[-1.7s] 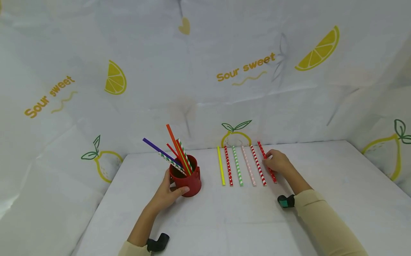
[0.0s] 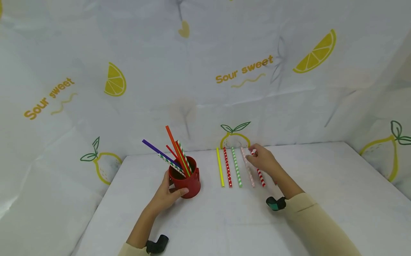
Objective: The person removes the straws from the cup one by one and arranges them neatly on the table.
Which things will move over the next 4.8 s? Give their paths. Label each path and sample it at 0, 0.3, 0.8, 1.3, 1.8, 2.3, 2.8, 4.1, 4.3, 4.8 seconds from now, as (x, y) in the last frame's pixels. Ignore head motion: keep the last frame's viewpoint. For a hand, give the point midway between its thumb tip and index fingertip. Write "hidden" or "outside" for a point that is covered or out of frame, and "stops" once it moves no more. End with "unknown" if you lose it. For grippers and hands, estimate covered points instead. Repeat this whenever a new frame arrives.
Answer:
long orange straw: (179, 152) (179, 152) (179, 152) (179, 152) (167, 156) (167, 159) (172, 153) (208, 137) (214, 137) (231, 135)
right hand: (253, 154) (230, 155) (197, 156) (183, 164) (178, 169) (179, 174) (180, 167) (204, 146) (210, 146) (231, 142)

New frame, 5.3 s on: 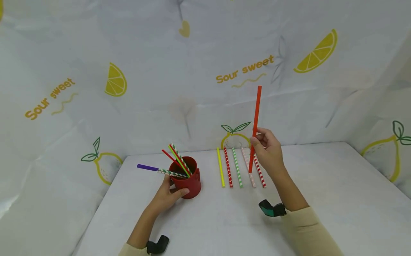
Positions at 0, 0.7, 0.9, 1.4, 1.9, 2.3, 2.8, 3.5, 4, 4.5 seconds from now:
long orange straw: (255, 129) (273, 136) (276, 138) (281, 149) (284, 161) (284, 168) (286, 172) stops
right hand: (258, 134) (279, 137) (281, 139) (287, 149) (289, 163) (291, 170) (292, 172) (290, 172) (290, 171) (279, 161)

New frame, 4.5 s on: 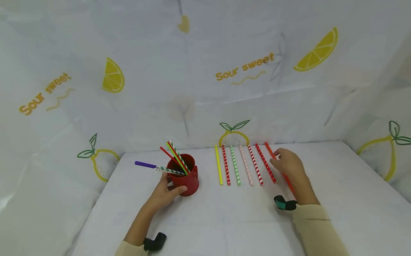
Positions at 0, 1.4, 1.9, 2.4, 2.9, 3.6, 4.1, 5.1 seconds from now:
long purple straw: (157, 167) (157, 167) (158, 166) (159, 165) (160, 160) (165, 154) (182, 141) (220, 133)
right hand: (277, 160) (178, 168) (175, 173) (179, 175) (179, 172) (177, 166) (184, 156) (219, 151)

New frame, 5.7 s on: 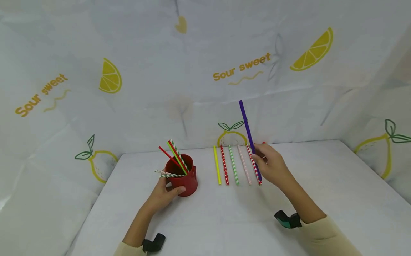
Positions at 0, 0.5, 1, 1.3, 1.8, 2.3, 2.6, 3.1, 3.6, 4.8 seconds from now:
long purple straw: (250, 140) (275, 146) (286, 155) (292, 162) (298, 170) (296, 171) stops
right hand: (257, 153) (282, 154) (292, 161) (299, 167) (306, 173) (304, 174) (302, 173) (302, 173) (293, 166) (194, 175)

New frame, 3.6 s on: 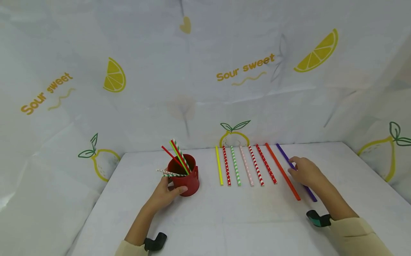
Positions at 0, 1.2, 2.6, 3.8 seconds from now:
dark green and white striped straw: (174, 175) (174, 175) (171, 173) (181, 169)
right hand: (296, 168) (196, 175) (176, 176) (183, 171)

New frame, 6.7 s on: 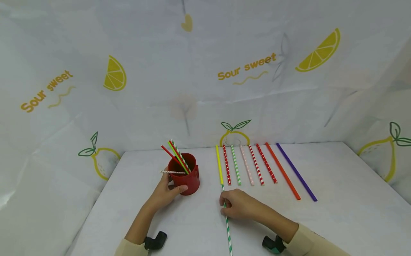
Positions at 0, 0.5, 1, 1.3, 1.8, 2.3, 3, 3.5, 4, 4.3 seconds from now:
thin white patterned straw: (174, 172) (174, 172) (174, 172) (174, 172) (174, 172) (174, 172) (174, 171) (172, 169) (176, 163) (178, 159)
right hand: (225, 212) (224, 212) (218, 201) (207, 189) (185, 174) (180, 174) (181, 176) (180, 174) (181, 169) (183, 167)

